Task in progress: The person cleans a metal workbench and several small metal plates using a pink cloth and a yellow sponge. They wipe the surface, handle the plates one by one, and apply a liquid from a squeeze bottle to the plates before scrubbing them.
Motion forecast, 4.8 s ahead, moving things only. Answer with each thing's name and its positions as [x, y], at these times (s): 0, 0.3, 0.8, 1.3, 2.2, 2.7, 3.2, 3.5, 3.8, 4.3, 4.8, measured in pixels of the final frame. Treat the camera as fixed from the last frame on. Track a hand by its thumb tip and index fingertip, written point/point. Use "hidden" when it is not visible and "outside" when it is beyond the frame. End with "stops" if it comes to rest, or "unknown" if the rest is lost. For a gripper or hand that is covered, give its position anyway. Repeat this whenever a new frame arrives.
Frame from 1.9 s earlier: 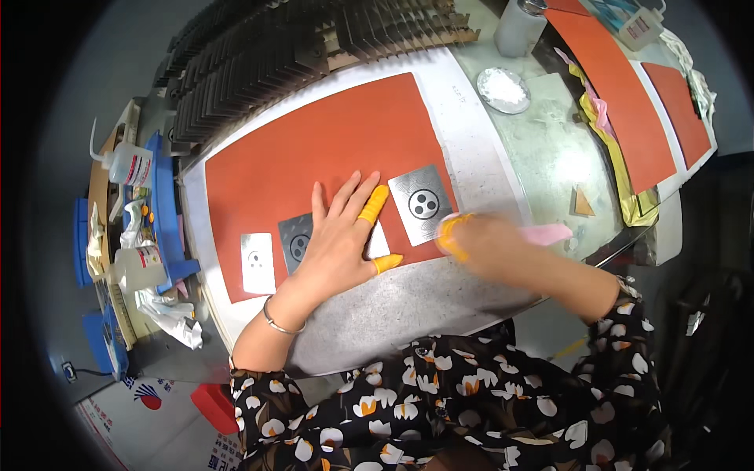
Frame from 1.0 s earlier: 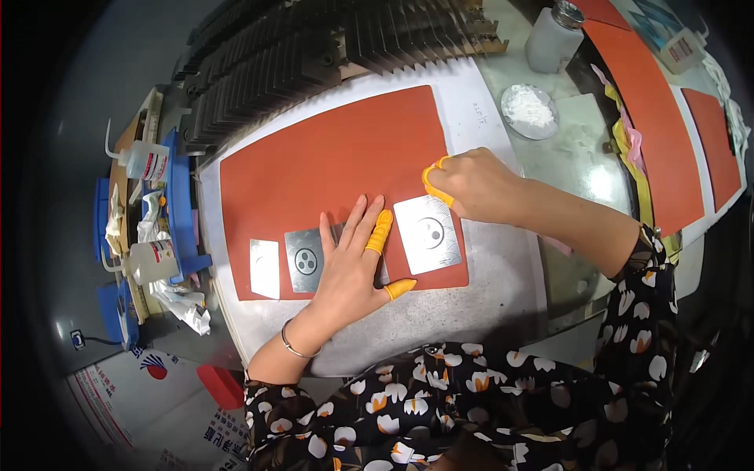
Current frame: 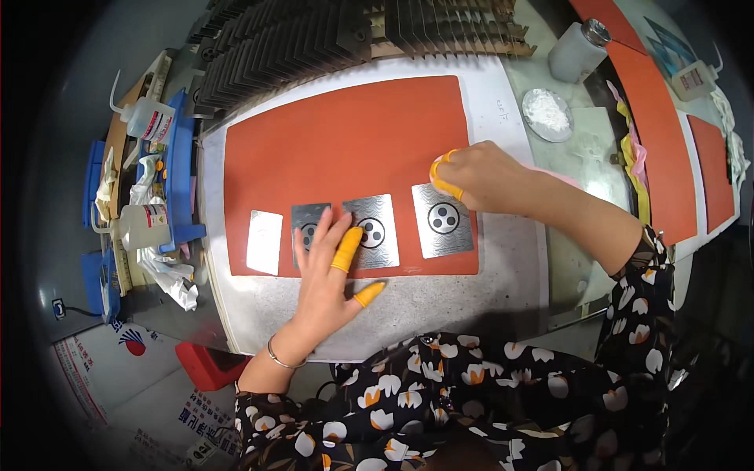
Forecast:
pink cloth: [556, 179] [541, 217] [537, 217] [533, 207] [661, 63] [628, 145] [584, 116] [558, 173] [507, 220] [494, 232] [499, 209]
left hand: [377, 284]/[360, 232] [374, 292]/[355, 247] [378, 298]/[360, 260] [378, 302]/[365, 265] [367, 273]/[351, 216] [365, 257]/[355, 196] [359, 260]/[351, 196] [343, 270]/[332, 203] [328, 256]/[317, 197] [283, 272]/[265, 213] [273, 252]/[244, 204]
right hand: [445, 185]/[442, 182] [442, 228]/[444, 223] [442, 233]/[443, 229] [441, 255]/[434, 245] [599, 33]/[594, 22] [577, 117]/[589, 114] [572, 114]/[577, 110] [535, 173]/[542, 158] [410, 218]/[412, 212] [408, 255]/[406, 253] [400, 200]/[405, 192]

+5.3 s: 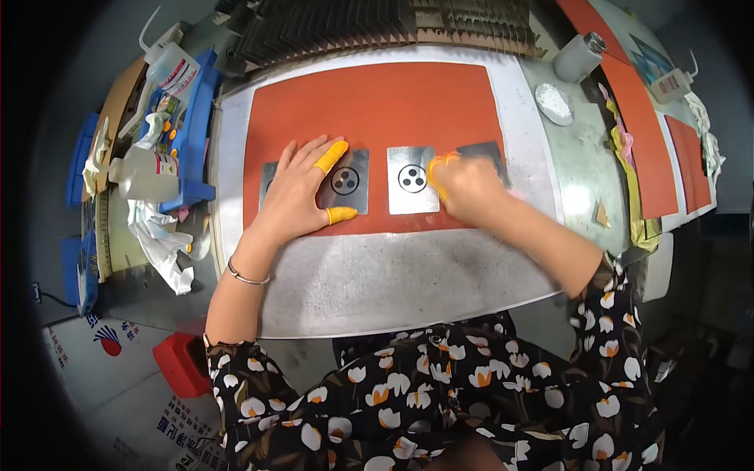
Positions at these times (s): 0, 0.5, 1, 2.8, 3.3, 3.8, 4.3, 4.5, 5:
pink cloth: [515, 194] [499, 204] [515, 201] [496, 143] [485, 178] [413, 215] [422, 243] [417, 254] [435, 269]
left hand: [345, 211]/[343, 145] [330, 215]/[325, 158] [331, 217]/[330, 161] [395, 304]/[392, 261] [394, 303]/[392, 259] [392, 288]/[383, 246] [435, 262]/[411, 227] [399, 221]/[430, 250] [436, 288]/[432, 248]
right hand: [443, 189]/[448, 182] [433, 218]/[437, 217] [437, 214]/[438, 210] [422, 160]/[416, 156] [426, 217]/[421, 213] [415, 221]/[415, 220] [431, 220]/[418, 228] [427, 249]/[428, 226] [432, 271]/[438, 266]

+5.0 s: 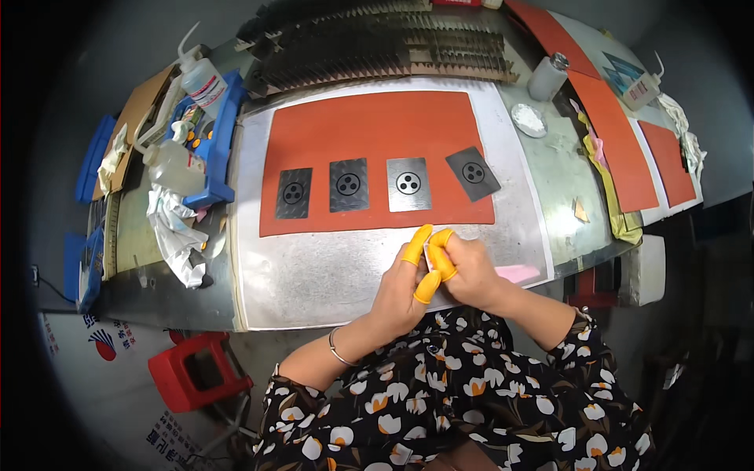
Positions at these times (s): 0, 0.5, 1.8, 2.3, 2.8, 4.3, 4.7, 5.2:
pink cloth: [431, 253] [435, 278] [568, 88] [559, 127] [552, 126] [560, 231] [559, 229] [564, 198]
translucent squeeze bottle with beige cap: [178, 168] [178, 168] [178, 168] [178, 168] [178, 168] [474, 100] [471, 103] [476, 106]
left hand: [433, 268]/[428, 235] [438, 248]/[452, 276] [383, 217]/[379, 169] [352, 239]/[341, 199] [302, 247]/[271, 213] [470, 121]/[467, 82] [470, 122]/[466, 86] [474, 124]/[473, 86]
right hand: [429, 255]/[434, 253] [448, 278]/[448, 270] [572, 90]/[571, 84] [547, 125]/[549, 125] [545, 125]/[545, 121] [553, 217]/[555, 211] [555, 211]/[556, 207] [556, 144]/[559, 143]

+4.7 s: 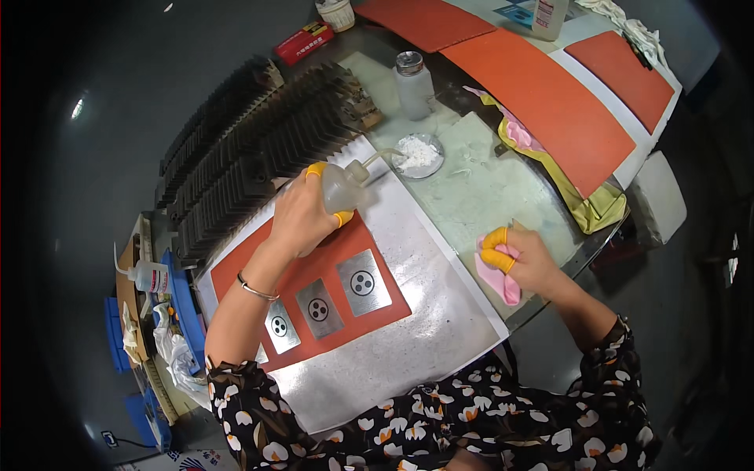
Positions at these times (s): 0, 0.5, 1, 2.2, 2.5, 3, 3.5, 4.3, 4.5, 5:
pink cloth: [498, 273] [501, 221] [506, 225] [412, 257] [381, 283] [397, 298] [403, 296] [333, 264] [422, 275] [401, 269]
translucent squeeze bottle with beige cap: [337, 190] [345, 187] [359, 181] [171, 346] [174, 356] stops
left hand: [345, 213]/[322, 175] [351, 212]/[329, 170] [362, 206]/[340, 169] [168, 341]/[158, 342] [176, 358]/[168, 355] outside outside [353, 390]/[330, 364] [358, 379]/[331, 349] [360, 377]/[331, 351]
right hand: [485, 255]/[487, 247] [462, 162]/[469, 156] [465, 165]/[469, 159] [400, 260]/[404, 256] [373, 286]/[378, 281] [380, 294]/[383, 292] [387, 301]/[390, 293] [343, 274]/[343, 272] [360, 304]/[359, 301] [363, 320]/[360, 316]

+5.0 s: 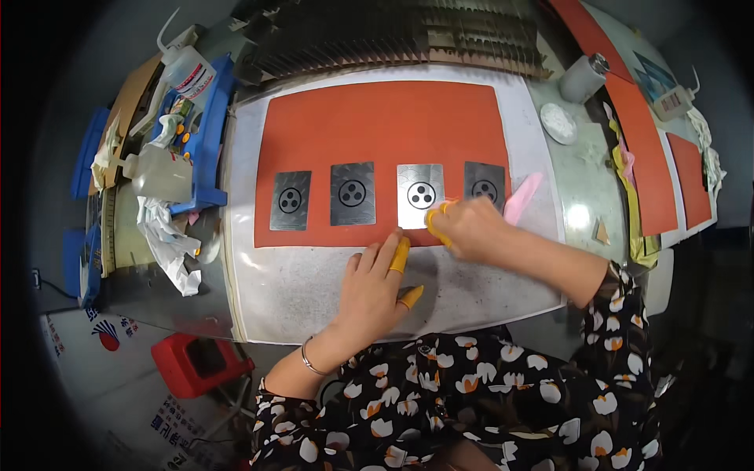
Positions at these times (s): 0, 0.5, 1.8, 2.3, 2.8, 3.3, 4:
pink cloth: [520, 200] [412, 147] [467, 178] [350, 144] [381, 204] [377, 154] [447, 158]
left hand: [413, 290]/[399, 247] [345, 282]/[328, 242] [353, 290]/[337, 245] [350, 286]/[334, 259] [341, 279]/[331, 240] [351, 287]/[340, 245] [354, 285]/[342, 246]
right hand: [446, 230]/[444, 224] [417, 165]/[418, 155] [387, 196]/[388, 186] [360, 162]/[358, 154] [382, 220]/[379, 212] [386, 166]/[381, 161] [349, 174]/[344, 169]

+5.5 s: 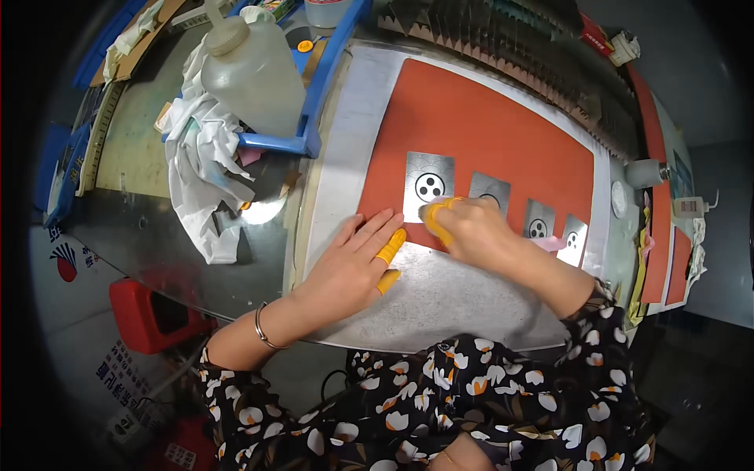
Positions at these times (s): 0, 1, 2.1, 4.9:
pink cloth: [542, 244] [465, 206] [504, 175] [407, 148]
crumpled white rag: [204, 171] [204, 171] [196, 153] [184, 151]
left hand: [390, 275]/[399, 238] [385, 272]/[393, 241] [219, 145]/[243, 149] [399, 277]/[397, 232]
right hand: [439, 226]/[443, 221] [459, 217]/[470, 209] [497, 180]/[501, 176] [429, 165]/[425, 160]

